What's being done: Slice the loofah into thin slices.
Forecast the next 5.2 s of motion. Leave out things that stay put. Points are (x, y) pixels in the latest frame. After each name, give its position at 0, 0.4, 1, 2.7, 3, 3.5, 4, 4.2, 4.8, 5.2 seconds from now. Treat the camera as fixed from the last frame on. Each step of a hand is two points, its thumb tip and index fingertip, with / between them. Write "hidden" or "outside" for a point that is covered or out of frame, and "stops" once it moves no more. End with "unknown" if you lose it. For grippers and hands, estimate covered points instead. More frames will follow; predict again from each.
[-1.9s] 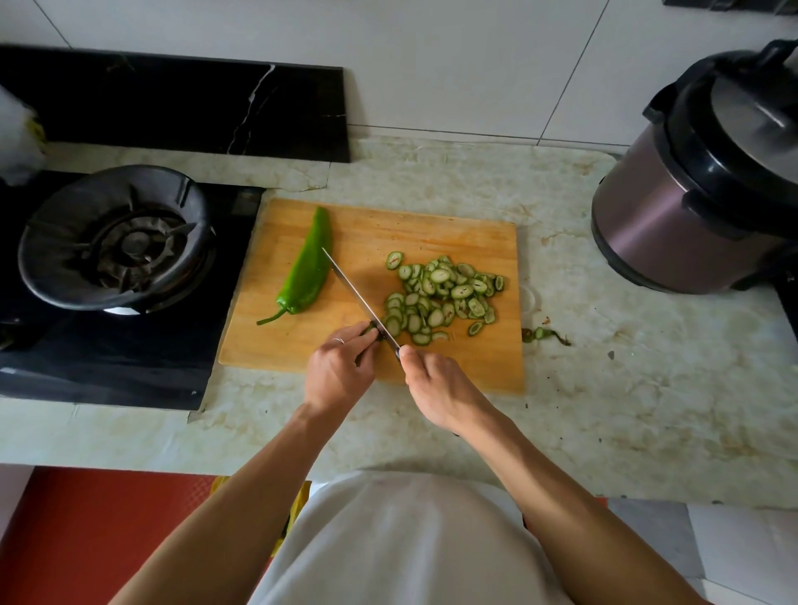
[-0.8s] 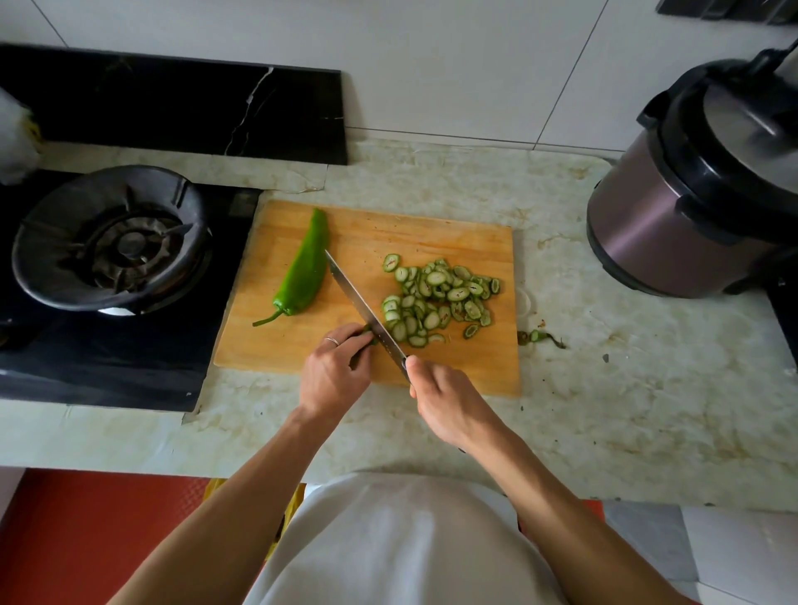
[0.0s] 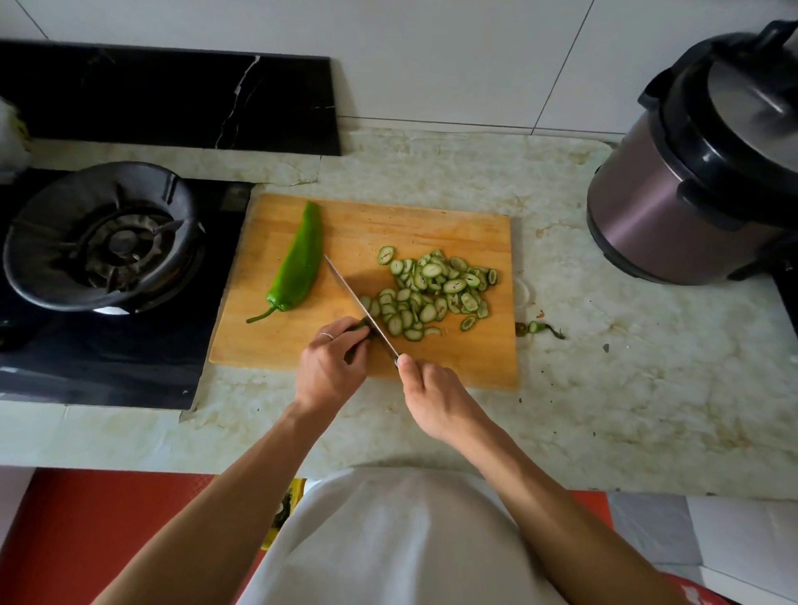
steel cleaver with black handle: (367, 313) (378, 314) (365, 316) (367, 310) (365, 309) (370, 314) (360, 302) (363, 307) (384, 308) (369, 310)
right hand: (401, 361)/(399, 376) (417, 352)/(418, 387) (407, 360)/(410, 393) (407, 352)/(407, 390) (406, 351)/(399, 376) (411, 358)/(413, 397) (395, 342)/(400, 378) (398, 352)/(406, 388) (408, 342)/(403, 377) (408, 350)/(406, 389)

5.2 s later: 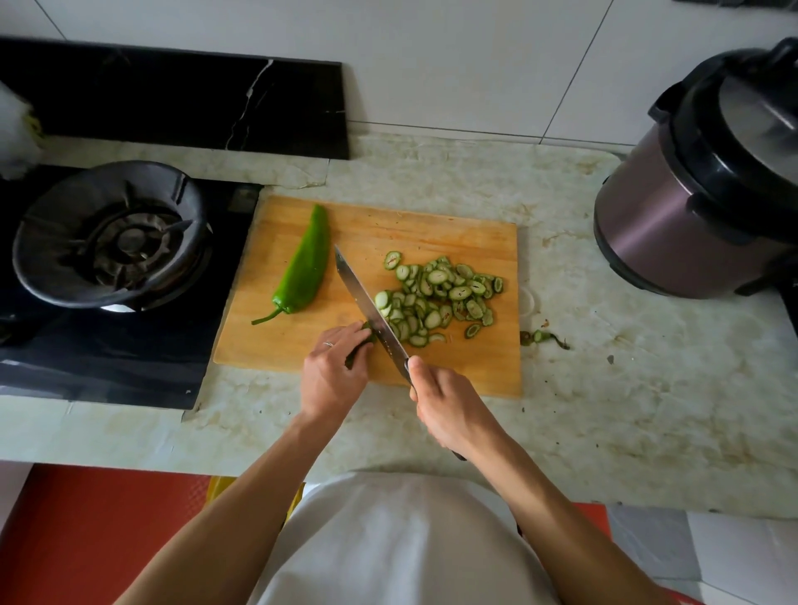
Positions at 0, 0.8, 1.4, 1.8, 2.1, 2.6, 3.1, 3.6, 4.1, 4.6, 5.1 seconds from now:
steel cleaver with black handle: (375, 316) (362, 305) (380, 316) (380, 310) (380, 312) (374, 303) (384, 309) (381, 315) (371, 302) (377, 306) (380, 313)
right hand: (413, 356)/(410, 396) (394, 344)/(396, 378) (409, 350)/(407, 389) (415, 349)/(413, 389) (416, 352)/(417, 392) (402, 340)/(411, 379) (413, 348)/(406, 383) (417, 352)/(421, 396) (402, 340)/(413, 386) (404, 342)/(404, 389) (413, 349)/(418, 394)

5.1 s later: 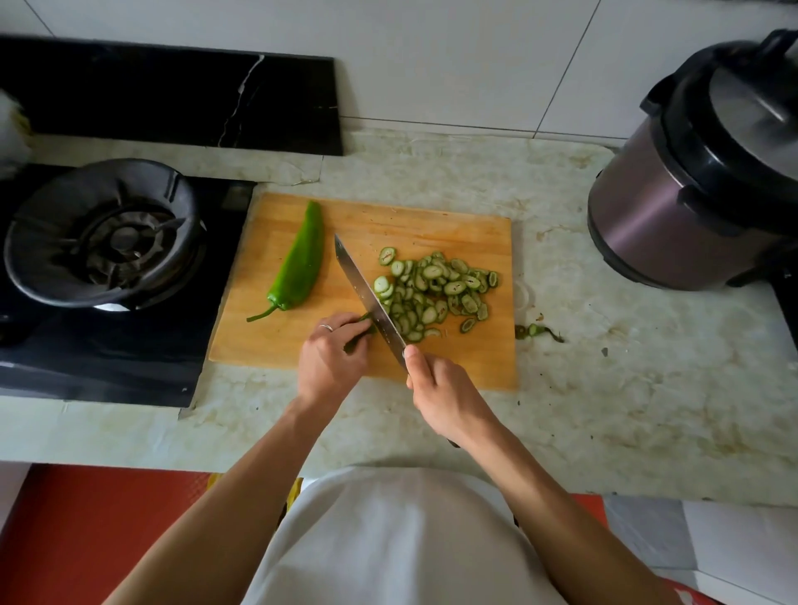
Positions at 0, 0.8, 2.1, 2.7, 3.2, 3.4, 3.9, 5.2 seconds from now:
steel cleaver with black handle: (374, 308) (360, 299) (361, 298) (372, 305) (367, 309) (367, 312) (360, 300) (379, 296)
green loofah piece: (359, 333) (358, 332) (357, 333) (355, 334) (353, 336) (353, 336) (354, 333) (341, 326)
left hand: (361, 342)/(366, 325) (358, 340)/(369, 324) (360, 340)/(366, 321) (360, 338)/(362, 320) (359, 339)/(356, 322) (358, 340)/(357, 322) (360, 339)/(360, 321) (350, 321)/(345, 307)
right hand: (408, 344)/(413, 388) (390, 336)/(403, 385) (394, 344)/(391, 367) (396, 340)/(398, 382) (401, 351)/(406, 390) (398, 355)/(403, 393) (386, 340)/(399, 386) (404, 340)/(416, 381)

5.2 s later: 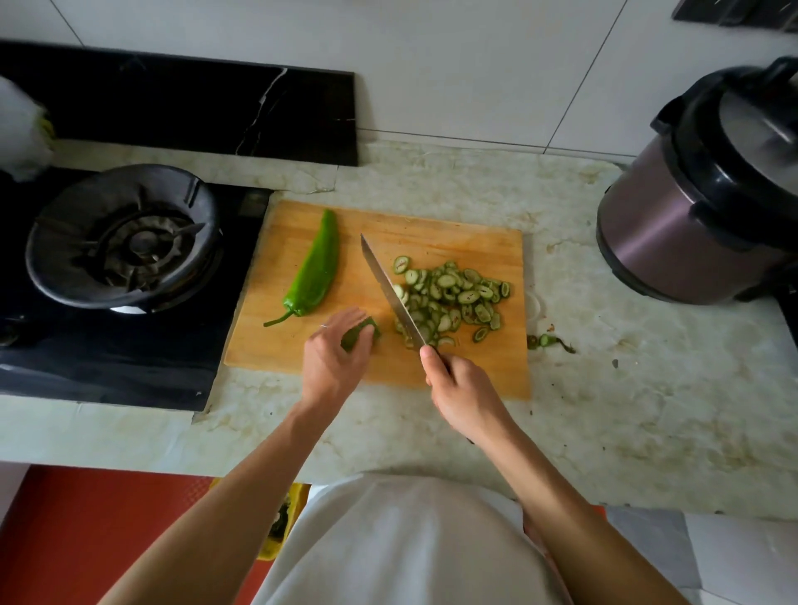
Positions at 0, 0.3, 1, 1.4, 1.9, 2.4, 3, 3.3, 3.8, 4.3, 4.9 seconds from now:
steel cleaver with black handle: (398, 303) (405, 310) (420, 333) (431, 323) (451, 279) (393, 314) (394, 331) (393, 327) (387, 318) (389, 323) (404, 318)
green loofah piece: (358, 332) (358, 319) hidden hidden (362, 329) (372, 342) stops
left hand: (367, 327)/(362, 313) (370, 303)/(383, 297) (399, 301)/(398, 290) (396, 281)/(415, 269) (370, 342)/(361, 315) (372, 360)/(369, 336) (381, 350)/(381, 336) (378, 350)/(381, 337) (373, 354)/(375, 339) stops
right hand: (423, 347)/(433, 387) (422, 354)/(458, 356) (430, 367)/(461, 354) (444, 361)/(475, 359) (469, 316)/(460, 357) (435, 352)/(450, 393) (436, 364)/(464, 393) (432, 362)/(456, 394) (421, 349)/(438, 388) (424, 357)/(445, 395) (438, 351)/(456, 392)

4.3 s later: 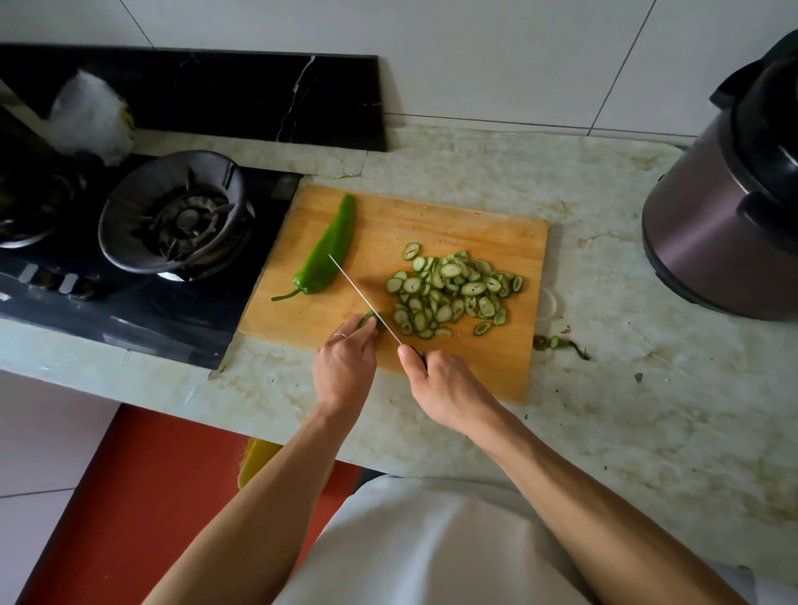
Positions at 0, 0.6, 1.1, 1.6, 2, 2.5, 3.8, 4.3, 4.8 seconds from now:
steel cleaver with black handle: (372, 307) (386, 304) (375, 311) (367, 302) (375, 314) (385, 313) (371, 311) (397, 311) (375, 320)
right hand: (402, 344)/(421, 385) (417, 340)/(430, 383) (409, 349)/(430, 394) (396, 337)/(414, 377) (404, 355)/(424, 400) (415, 347)/(437, 400) (401, 349)/(422, 395) (423, 337)/(436, 386) (411, 359)/(432, 403)

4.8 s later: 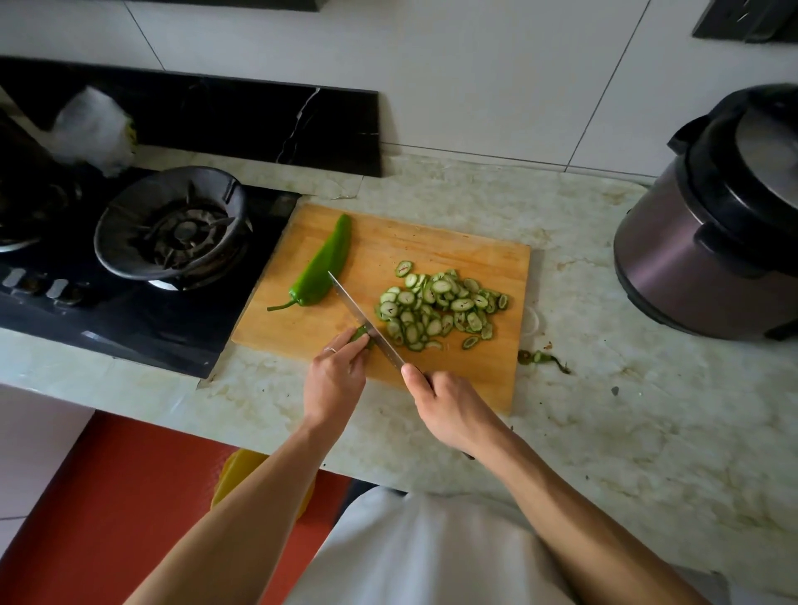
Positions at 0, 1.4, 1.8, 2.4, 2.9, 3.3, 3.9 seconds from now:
steel cleaver with black handle: (372, 327) (387, 321) (368, 327) (360, 319) (374, 326) stops
right hand: (405, 365)/(425, 408) (428, 351)/(417, 366) (402, 360)/(422, 406) (388, 355)/(405, 399) (401, 364)/(422, 411) (408, 361)/(429, 411) (403, 357)/(426, 404)

